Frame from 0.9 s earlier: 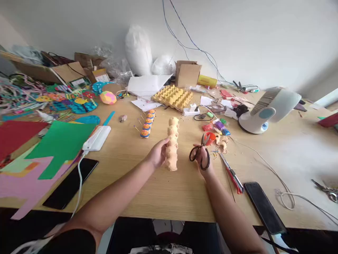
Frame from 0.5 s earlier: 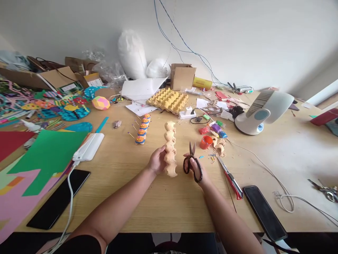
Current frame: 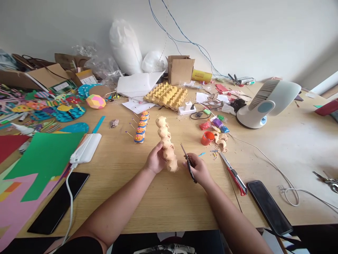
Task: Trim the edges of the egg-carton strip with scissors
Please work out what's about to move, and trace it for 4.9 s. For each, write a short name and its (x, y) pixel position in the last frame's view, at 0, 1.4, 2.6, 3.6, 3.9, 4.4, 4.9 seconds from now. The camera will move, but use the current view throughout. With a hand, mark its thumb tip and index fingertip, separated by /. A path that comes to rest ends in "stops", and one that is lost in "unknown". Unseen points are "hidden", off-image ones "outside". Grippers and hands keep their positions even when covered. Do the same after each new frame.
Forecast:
right hand: (181, 162)/(184, 159) (181, 167)/(182, 163) (180, 167)/(181, 164) (180, 168)/(178, 165) (179, 168)/(178, 166) (178, 167)/(181, 165) (177, 167)/(181, 167)

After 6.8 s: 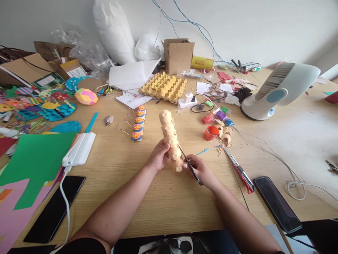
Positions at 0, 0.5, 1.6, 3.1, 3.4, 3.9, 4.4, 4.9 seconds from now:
beige egg-carton strip: (171, 139) (171, 140) (170, 143) (169, 144) (168, 142) (173, 146) (173, 147) (175, 148)
left hand: (169, 144)/(171, 141) (170, 144)/(172, 141) (166, 137)/(171, 141) (162, 143)/(170, 141) (164, 139)/(170, 141) (168, 146)/(176, 146) (168, 147)/(180, 147) (170, 149)/(181, 148)
right hand: (179, 166)/(184, 164) (181, 166)/(185, 165) (181, 167)/(184, 164) (179, 165)/(180, 161) (179, 166)/(181, 161) (182, 167)/(182, 160) (185, 166)/(183, 158) (186, 170)/(183, 161)

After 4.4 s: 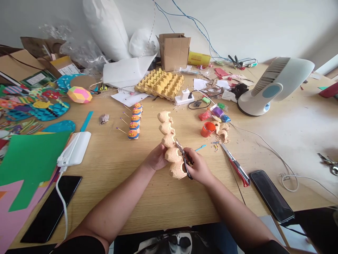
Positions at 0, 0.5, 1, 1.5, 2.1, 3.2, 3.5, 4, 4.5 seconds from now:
left hand: (164, 144)/(177, 144) (167, 146)/(178, 144) (166, 147)/(178, 145) (165, 148)/(174, 145) (165, 147)/(174, 145) (157, 142)/(167, 143) (158, 143)/(168, 142) (164, 144)/(174, 142) (164, 143)/(172, 143)
right hand: (183, 163)/(180, 154) (184, 167)/(180, 157) (182, 162)/(180, 154) (180, 162)/(180, 155) (180, 163)/(179, 155) (176, 163)/(179, 157) (177, 161)/(180, 156) (181, 162)/(179, 158) (180, 160)/(182, 157)

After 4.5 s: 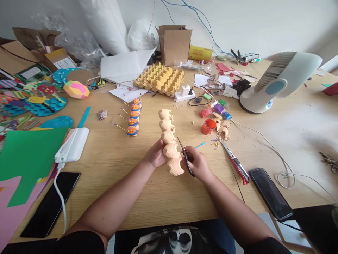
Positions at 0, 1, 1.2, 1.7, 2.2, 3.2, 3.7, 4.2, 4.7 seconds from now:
black-handled scissors: (186, 156) (187, 152) (187, 152) (187, 153) (186, 153) (188, 152) (191, 150) (187, 152) (187, 152)
left hand: (163, 140)/(172, 140) (167, 136)/(171, 140) (167, 134)/(171, 140) (167, 134)/(172, 141) (166, 134)/(171, 140) (170, 137)/(174, 142) stops
right hand: (180, 157)/(182, 154) (182, 152)/(186, 150) (182, 153)/(186, 151) (181, 155)/(183, 153) (182, 154)/(184, 151) stops

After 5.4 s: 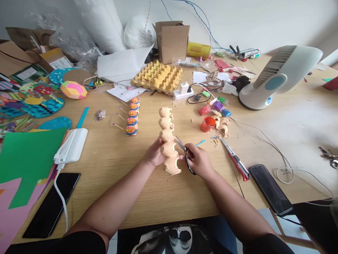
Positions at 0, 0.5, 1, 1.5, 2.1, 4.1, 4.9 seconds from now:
left hand: (164, 137)/(171, 138) (167, 142)/(175, 141) (167, 142)/(177, 143) (167, 141)/(176, 141) (168, 136)/(174, 140) (167, 132)/(174, 139) (166, 130)/(172, 140)
right hand: (179, 155)/(182, 151) (179, 160)/(180, 156) (179, 161)/(181, 157) (183, 159)/(182, 153) (184, 160)/(182, 154) (179, 153)/(184, 152) (178, 154)/(181, 151)

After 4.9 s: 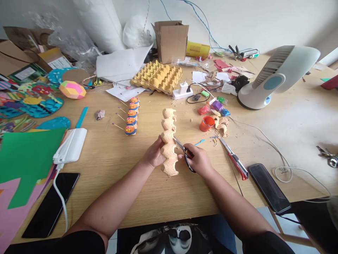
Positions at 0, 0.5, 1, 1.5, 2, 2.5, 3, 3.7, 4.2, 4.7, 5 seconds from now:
beige egg-carton strip: (168, 141) (168, 141) (168, 141) (168, 142) (168, 141) (175, 145) (180, 148) (182, 144) (181, 143) (177, 146) (178, 145)
black-handled scissors: (185, 152) (185, 152) (185, 152) (185, 153) (186, 152) (194, 144) (194, 144) (196, 141) (195, 143) (192, 145) (193, 144)
left hand: (166, 130)/(171, 140) (165, 130)/(171, 140) (164, 131)/(171, 140) (164, 131)/(170, 141) (161, 133)/(170, 140) (169, 139)/(178, 140) (174, 145)/(178, 144) (176, 146)/(178, 142) (181, 156)/(179, 141) (176, 154)/(178, 145) (178, 159)/(180, 145)
right hand: (177, 154)/(181, 151) (177, 154)/(181, 151) (176, 155)/(181, 151) (176, 156)/(180, 153) (177, 154)/(184, 153) (183, 148)/(186, 145) (182, 149)/(186, 144) (186, 144)/(189, 140) (185, 145)/(189, 140) (181, 148)/(186, 141) (180, 148)/(186, 141)

